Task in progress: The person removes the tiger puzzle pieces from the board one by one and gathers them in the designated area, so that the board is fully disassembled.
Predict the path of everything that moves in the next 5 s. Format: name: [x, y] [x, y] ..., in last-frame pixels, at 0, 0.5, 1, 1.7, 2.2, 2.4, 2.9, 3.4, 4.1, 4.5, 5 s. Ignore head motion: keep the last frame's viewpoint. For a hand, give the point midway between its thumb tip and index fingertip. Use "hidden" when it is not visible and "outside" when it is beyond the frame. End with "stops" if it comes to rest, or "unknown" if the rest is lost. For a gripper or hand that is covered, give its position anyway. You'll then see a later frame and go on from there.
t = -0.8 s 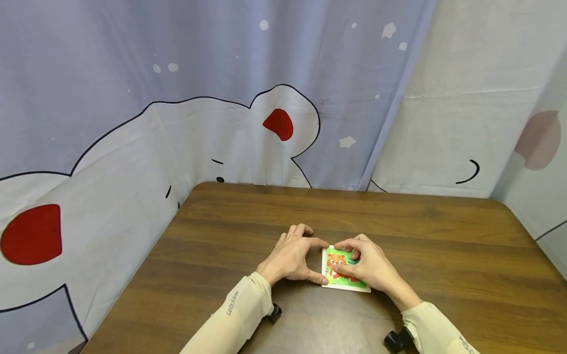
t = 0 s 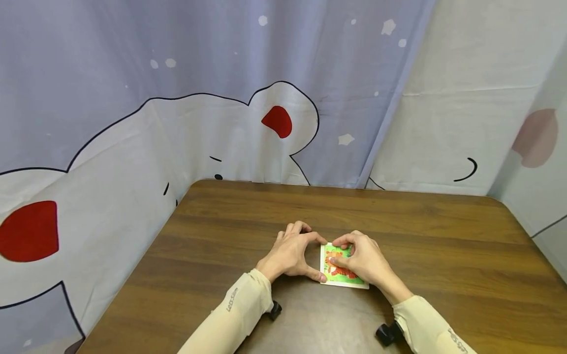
green corner puzzle piece with orange patch: [331, 250] [331, 249] [331, 248] [333, 248] [341, 241] [347, 236] [376, 224] [427, 218] [450, 240] [450, 254] [449, 257]
right hand: [328, 251] [328, 251] [330, 250] [330, 248] [340, 241] [346, 236] [375, 225] [427, 219] [450, 241] [448, 253] [447, 256]

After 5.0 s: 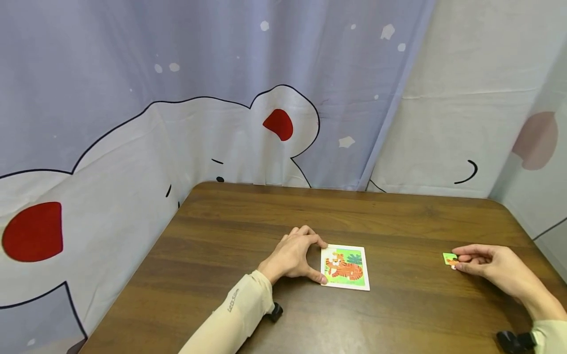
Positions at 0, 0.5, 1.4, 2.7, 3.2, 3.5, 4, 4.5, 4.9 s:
right hand: [448, 258] [449, 256] [441, 221] [342, 238] [332, 254] [332, 258] [331, 263] stops

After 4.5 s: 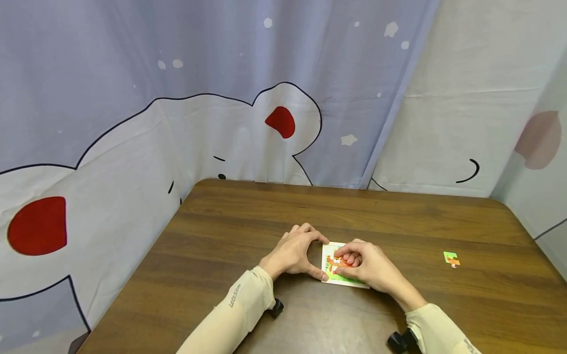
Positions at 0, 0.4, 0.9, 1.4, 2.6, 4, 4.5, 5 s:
orange and white tiger-face puzzle piece: [333, 262] [334, 261] [334, 261] [334, 260] [347, 247] [420, 213] [455, 230] [464, 256]
right hand: [332, 263] [332, 263] [333, 262] [330, 261] [343, 247] [418, 216] [454, 231] [464, 256]

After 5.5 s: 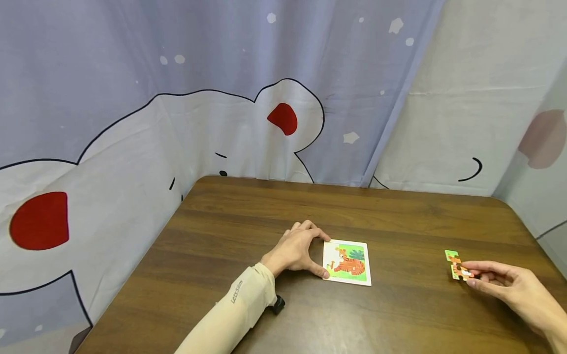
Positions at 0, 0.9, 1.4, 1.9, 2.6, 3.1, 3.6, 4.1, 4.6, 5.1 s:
right hand: [461, 272] [456, 274] [460, 270] [468, 256] [423, 225] [368, 220] [341, 244] [334, 256] [333, 265] [330, 269]

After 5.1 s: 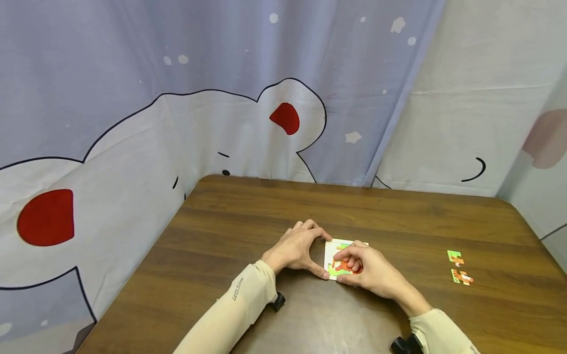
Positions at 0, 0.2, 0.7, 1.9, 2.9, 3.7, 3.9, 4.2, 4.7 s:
green corner puzzle piece with tiger paw: [336, 269] [336, 269] [336, 269] [336, 265] [394, 234] [464, 238] [478, 248] [476, 270] [466, 296]
right hand: [331, 268] [331, 269] [332, 268] [334, 263] [391, 233] [461, 238] [475, 248] [473, 268] [463, 291]

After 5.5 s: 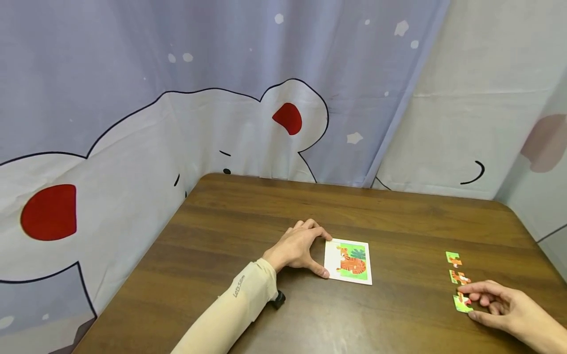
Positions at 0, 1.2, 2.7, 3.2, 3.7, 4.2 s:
right hand: [457, 299] [463, 292] [376, 219] [359, 225] [348, 236] [345, 242]

